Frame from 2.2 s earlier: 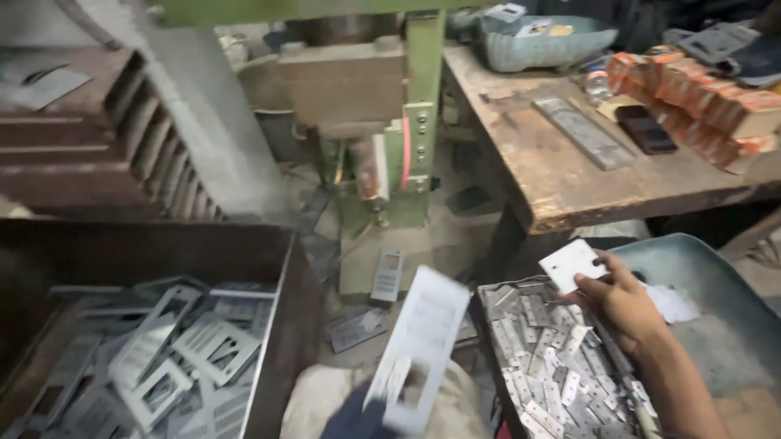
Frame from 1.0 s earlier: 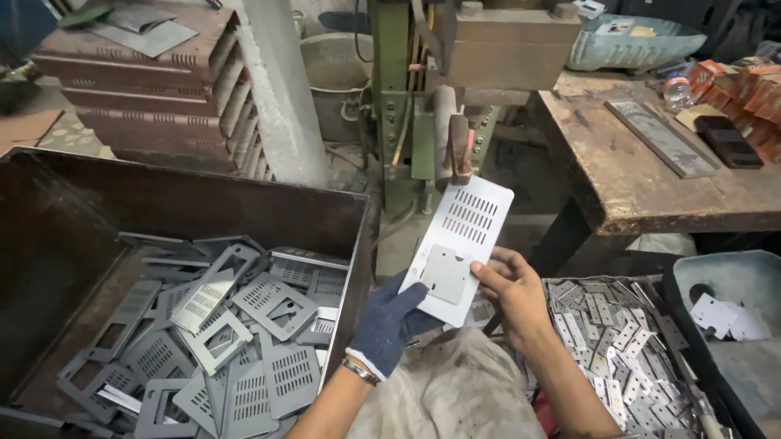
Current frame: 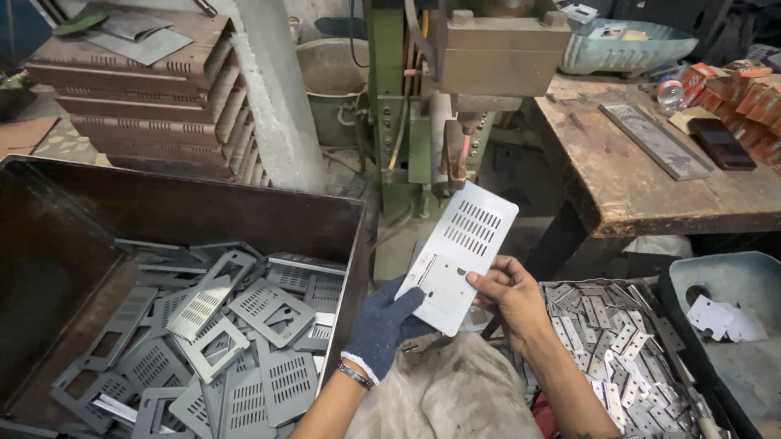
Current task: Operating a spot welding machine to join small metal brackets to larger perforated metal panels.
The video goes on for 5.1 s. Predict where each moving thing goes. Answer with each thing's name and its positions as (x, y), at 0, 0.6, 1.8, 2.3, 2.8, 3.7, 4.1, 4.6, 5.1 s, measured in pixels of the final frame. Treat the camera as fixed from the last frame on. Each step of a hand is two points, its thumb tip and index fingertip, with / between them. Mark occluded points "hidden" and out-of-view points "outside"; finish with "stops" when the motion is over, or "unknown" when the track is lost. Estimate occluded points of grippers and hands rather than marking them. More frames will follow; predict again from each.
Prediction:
perforated grey metal panel: (458, 257) (457, 258) (488, 246) (475, 149) (471, 159) (476, 152) (477, 152) (472, 159) (478, 142)
small square metal plate: (448, 287) (449, 286) (478, 278) (476, 166) (476, 168) (477, 167) (478, 161) (478, 160) (481, 150)
left hand: (418, 291)/(426, 278) (418, 291)/(425, 280) (449, 277)/(455, 264) (451, 176)/(455, 166) (448, 173)/(450, 167) (451, 180)/(450, 169) (451, 175)/(451, 161) (453, 164)/(452, 156) (453, 165)/(450, 147)
right hand: (472, 277)/(483, 265) (473, 277)/(484, 264) (507, 263)/(514, 252) (497, 149)/(498, 147) (493, 148)/(493, 149) (498, 148)/(501, 143) (500, 144)/(501, 137) (500, 138)/(501, 143) (503, 128)/(504, 122)

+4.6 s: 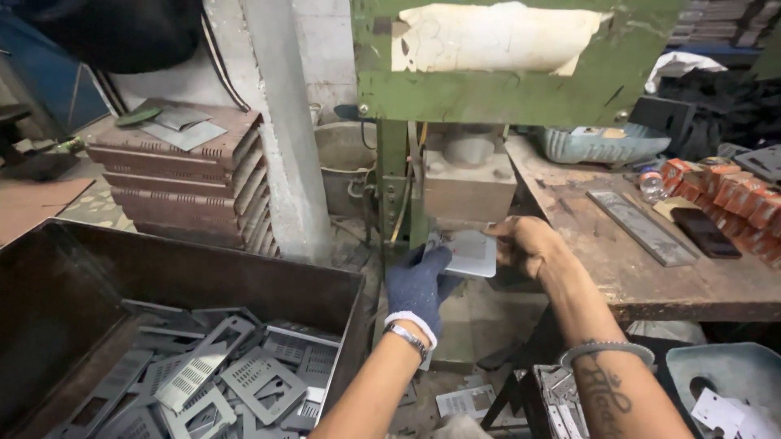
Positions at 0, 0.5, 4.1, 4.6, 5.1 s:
perforated grey metal panel: (265, 387) (265, 387) (244, 382) (354, 328) (419, 331)
small metal hinge bracket: hidden hidden hidden (587, 360) (447, 361)
left hand: (443, 253)/(443, 244) (442, 254)/(441, 237) (246, 390)/(244, 373) (358, 348)/(367, 323) (423, 361)/(426, 331)
right hand: (490, 227)/(491, 232) (491, 220)/(492, 215) unknown

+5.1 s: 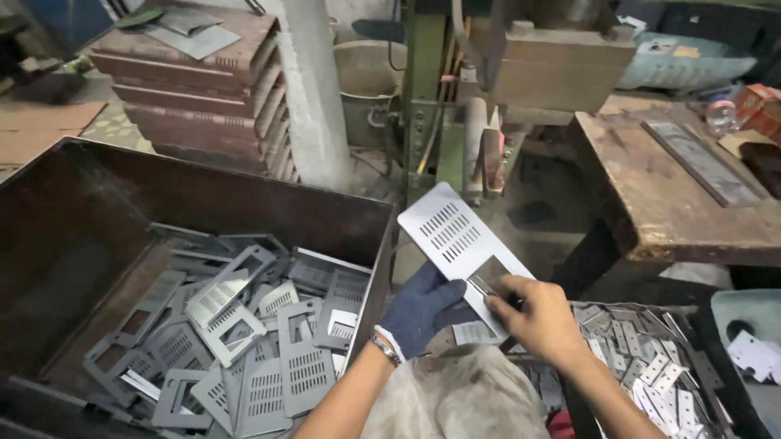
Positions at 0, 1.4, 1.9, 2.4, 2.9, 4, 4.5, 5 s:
perforated grey metal panel: (467, 254) (456, 248) (458, 246) (465, 240) (470, 204) (486, 139) (483, 140) (488, 145)
small metal hinge bracket: (483, 288) (477, 275) (481, 272) (491, 266) (502, 229) (514, 154) hidden hidden
left hand: (460, 286)/(463, 258) (444, 272)/(448, 255) (443, 268)/(451, 257) (450, 266)/(460, 256) (460, 232)/(466, 216) (481, 153)/(479, 148) (479, 153)/(479, 152) (452, 146)/(451, 147)
right hand: (489, 299)/(494, 291) (506, 307)/(503, 298) (513, 305)/(508, 297) (525, 299)/(519, 287) (544, 256)/(536, 243) (554, 169)/(552, 170) stops

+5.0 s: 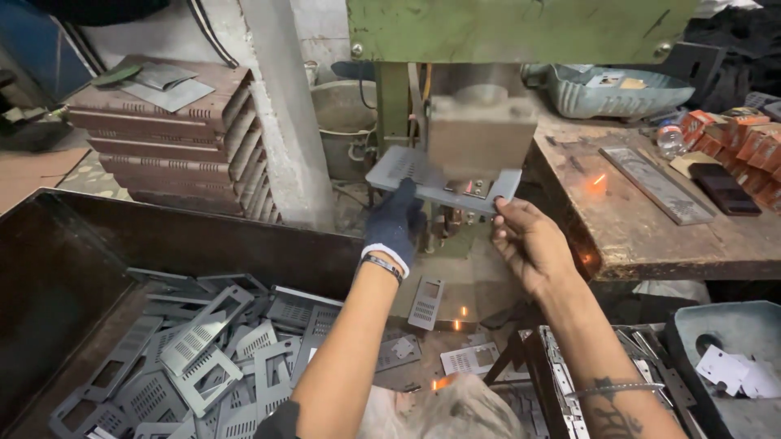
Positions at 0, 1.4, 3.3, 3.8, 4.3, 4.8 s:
perforated grey metal panel: (442, 182) (433, 172) hidden hidden hidden (468, 308)
small metal hinge bracket: hidden (454, 187) hidden hidden hidden (448, 329)
small square metal plate: (721, 368) (721, 368) (754, 365) (750, 369) (743, 288) (482, 330)
left hand: (409, 183)/(409, 184) (399, 171)/(406, 172) unknown
right hand: (503, 202)/(504, 206) (489, 201)/(488, 203) (721, 376)/(771, 363) (725, 389)/(749, 352) (757, 303)/(760, 299) (487, 339)/(486, 324)

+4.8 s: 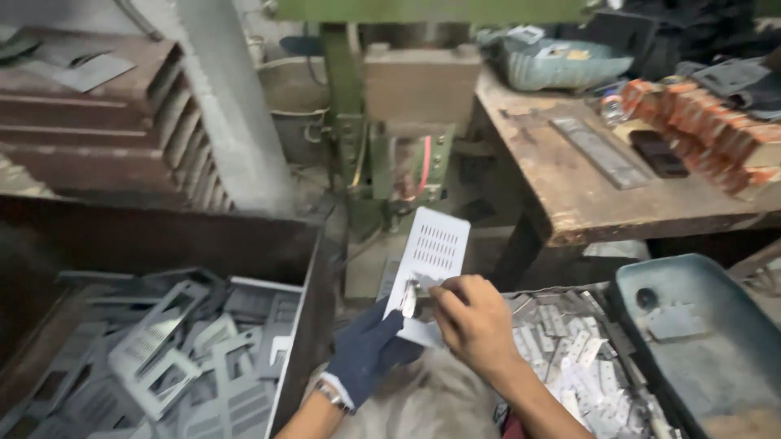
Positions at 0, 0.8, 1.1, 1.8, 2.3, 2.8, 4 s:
perforated grey metal panel: (427, 276) (405, 265) (420, 273) (421, 277) (423, 274) (425, 275) (424, 177)
small metal hinge bracket: (409, 298) (386, 286) (391, 295) (388, 291) (389, 290) (392, 291) (396, 181)
small square metal plate: (430, 290) (384, 302) (396, 309) (395, 308) (396, 307) (398, 308) (412, 188)
left hand: (398, 316)/(407, 303) (377, 307)/(391, 293) (382, 311)/(397, 295) (381, 310)/(390, 298) (380, 311)/(389, 296) (383, 311)/(388, 294) (403, 191)/(410, 186)
right hand: (443, 301)/(441, 287) (403, 322)/(403, 292) (448, 281)/(456, 268) (436, 292)/(441, 291) (437, 291)/(440, 289) (439, 293)/(444, 291) (447, 165)/(455, 167)

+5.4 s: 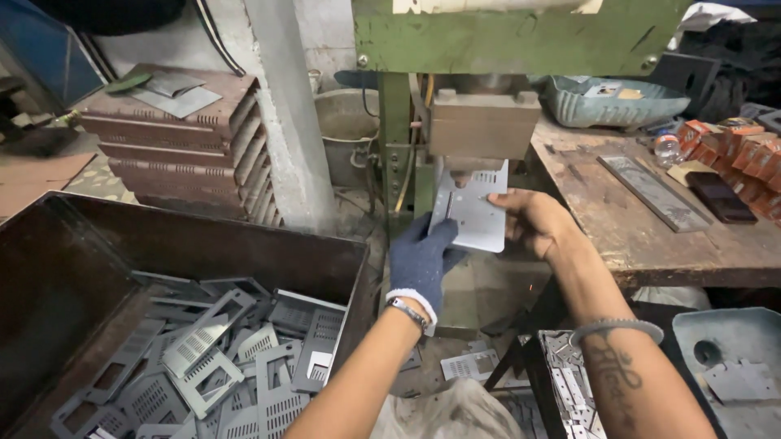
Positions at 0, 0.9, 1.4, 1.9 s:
right hand: (494, 197)/(486, 196) (496, 190)/(492, 187) (502, 185)/(506, 188) (504, 183)/(495, 177)

